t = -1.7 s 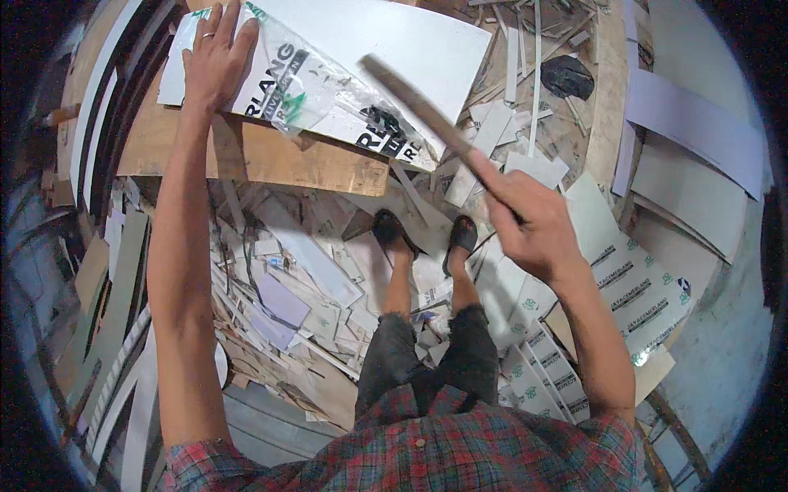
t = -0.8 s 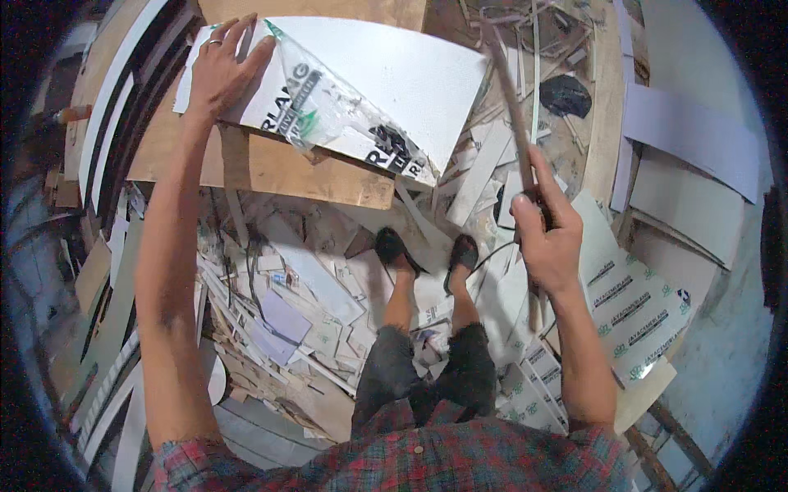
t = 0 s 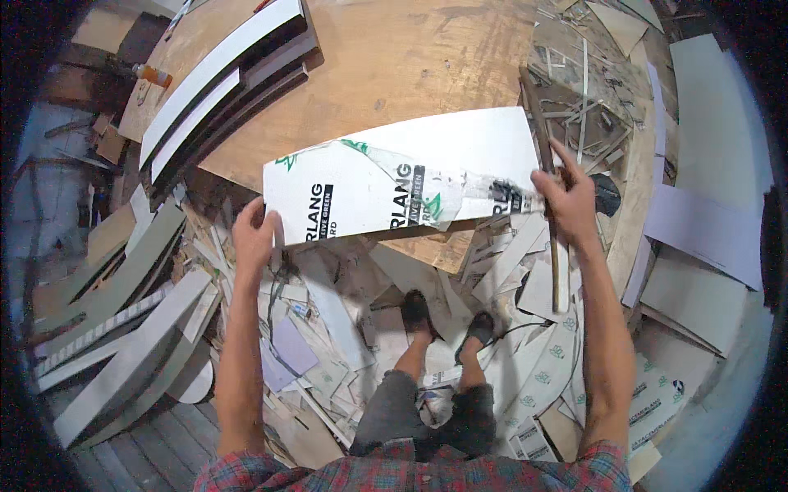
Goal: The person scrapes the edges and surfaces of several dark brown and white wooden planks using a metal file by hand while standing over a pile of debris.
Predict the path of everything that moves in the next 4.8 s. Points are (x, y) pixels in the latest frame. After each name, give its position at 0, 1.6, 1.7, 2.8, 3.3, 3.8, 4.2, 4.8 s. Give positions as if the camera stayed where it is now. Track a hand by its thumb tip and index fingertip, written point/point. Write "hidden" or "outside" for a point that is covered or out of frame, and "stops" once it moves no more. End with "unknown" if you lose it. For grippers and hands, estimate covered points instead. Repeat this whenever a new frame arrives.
long metal file: (550, 187) (481, 232) (482, 248) (501, 207) (510, 180) (521, 186) stops
white plank with printed protective film: (401, 177) (432, 193) (429, 195) (430, 187) (431, 181) stops
left hand: (273, 210)/(265, 198) (362, 175)/(364, 160) (360, 176)/(362, 161) (354, 179)/(355, 165) (355, 178)/(355, 163) (401, 154)/(400, 136) (394, 156)/(393, 137) (401, 151)/(397, 136)
right hand: (537, 175)/(552, 144) (506, 277)/(480, 245) (506, 286)/(482, 257) (521, 244)/(494, 206) (520, 210)/(505, 173) (536, 221)/(517, 180) (542, 231)/(523, 192) (535, 221)/(523, 181)

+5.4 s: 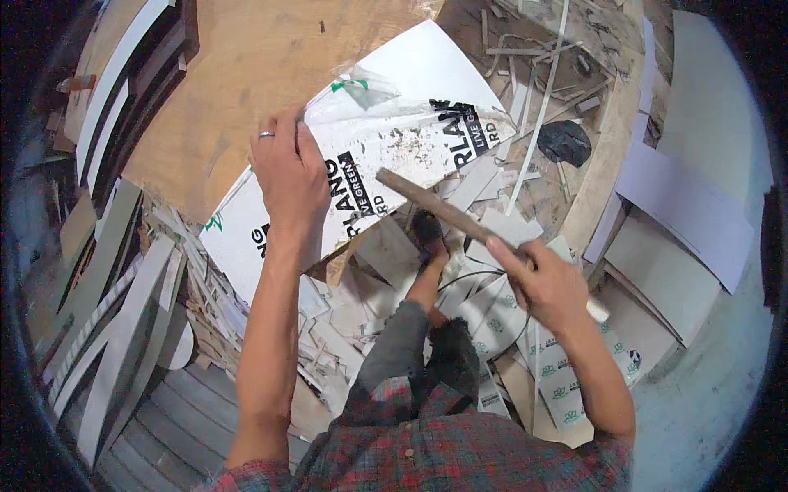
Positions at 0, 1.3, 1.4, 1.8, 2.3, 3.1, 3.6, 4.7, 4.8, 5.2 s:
long metal file: (488, 239) (486, 164) (505, 214) (520, 203) (510, 169) (517, 112) (535, 102) (540, 297) (512, 316) (425, 338)
white plank with printed protective film: (345, 167) (356, 152) (353, 157) (344, 154) (353, 153) (344, 160) (341, 164) (343, 164) (345, 165) (335, 178)
left hand: (300, 127)/(302, 108) (289, 136)/(292, 117) (286, 139)/(288, 119) (278, 140)/(278, 120) (284, 141)/(286, 119) (290, 137)/(280, 124) (282, 139)/(277, 126) (370, 229)/(396, 151) (350, 202)/(372, 127) (319, 186)/(325, 122)
right hand: (512, 261)/(481, 224) (500, 194)/(474, 159) (530, 223)/(506, 183) (541, 219)/(517, 185) (528, 197)/(509, 160) (548, 142)/(507, 103) (573, 134)/(537, 100) (545, 281)/(545, 268) (523, 311)/(521, 297) (402, 362)/(430, 339)

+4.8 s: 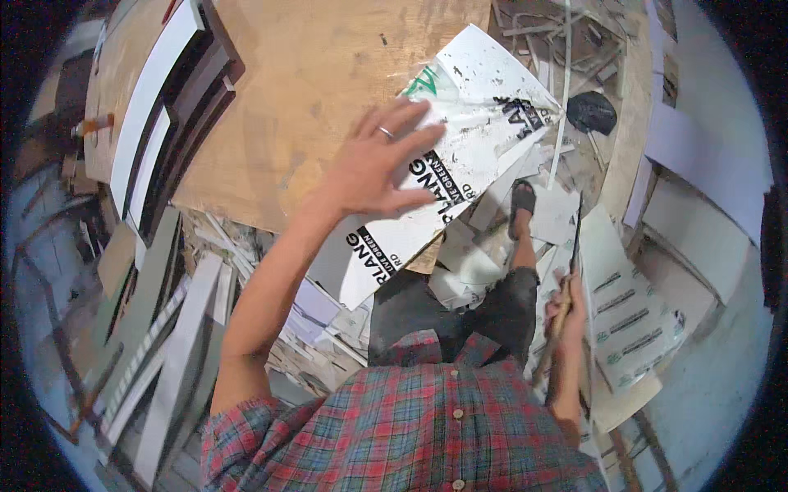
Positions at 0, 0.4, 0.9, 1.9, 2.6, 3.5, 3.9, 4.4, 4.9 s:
long metal file: (569, 283) (496, 311) (461, 277) (422, 246) (428, 263) (431, 303) (393, 278) (418, 297) (376, 279)
white plank with printed protective film: (419, 162) (408, 175) (399, 175) (400, 183) hidden (398, 177) stops
left hand: (427, 195)/(439, 127) (394, 184)/(391, 126) (450, 135)/(483, 99) (463, 136)/(497, 100) unknown
right hand: (578, 277)/(574, 265) (478, 336)/(499, 312) (462, 310)/(474, 282) (439, 287)/(438, 253) (432, 298)/(437, 267) (424, 336)/(439, 309) (396, 313)/(405, 284) (409, 325)/(423, 299) (382, 313)/(382, 284)

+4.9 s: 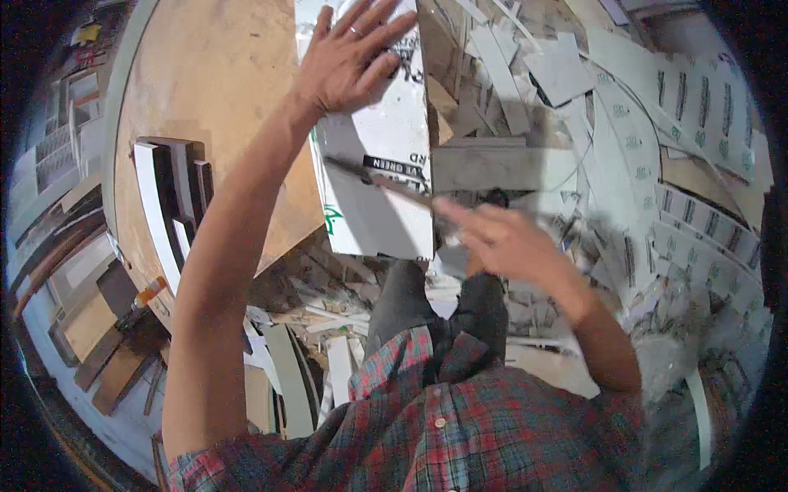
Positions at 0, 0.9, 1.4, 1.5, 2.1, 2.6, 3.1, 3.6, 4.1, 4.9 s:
long metal file: (433, 203) (426, 211) (507, 176) (531, 189) (478, 225) (427, 231) (472, 231) (434, 243) (432, 252) (442, 245)
left hand: (395, 55)/(406, 9) (397, 53)/(410, 8) (398, 51)/(408, 5) (393, 43)/outside (402, 84)/(408, 27) (406, 73)/(411, 21) unknown
right hand: (470, 238)/(441, 203) (469, 235)/(437, 203) (525, 215)/(509, 170) (547, 236)/(538, 189) (495, 258)/(482, 217) (461, 265)/(444, 230) (479, 269)/(467, 230) (459, 274)/(441, 239) (457, 284)/(440, 250) (458, 280)/(444, 244)

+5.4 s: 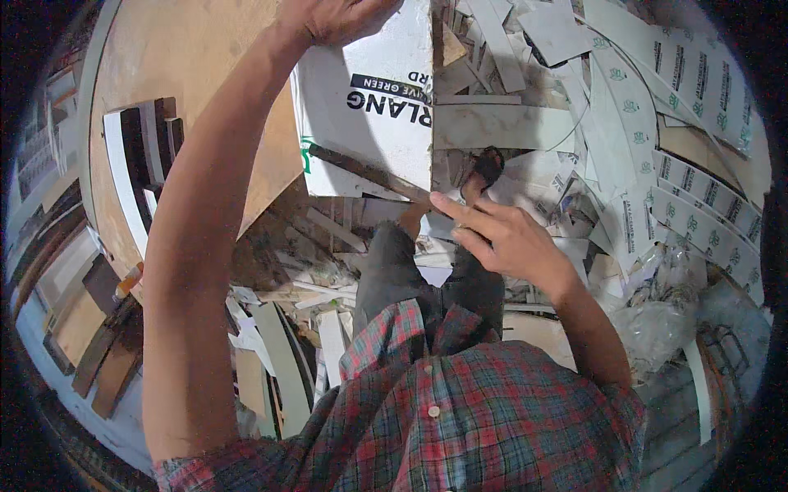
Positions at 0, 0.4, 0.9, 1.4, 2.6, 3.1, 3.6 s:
long metal file: (431, 200) (462, 145) (598, 75) (549, 206) (491, 152) (568, 127) (509, 192)
white plank with printed protective film: (362, 30) (360, 33) (340, 29) (349, 29) (357, 26) (328, 50) (340, 43)
left hand: outside outside outside (323, 218)/(305, 202) (358, 215)/(367, 208) (395, 212)/(395, 191) outside
right hand: (460, 238)/(437, 195) (500, 187)/(468, 153) (602, 95)/(598, 54) (535, 226)/(534, 215) (463, 205)/(484, 180) (540, 160)/(564, 116) (501, 229)/(507, 185)

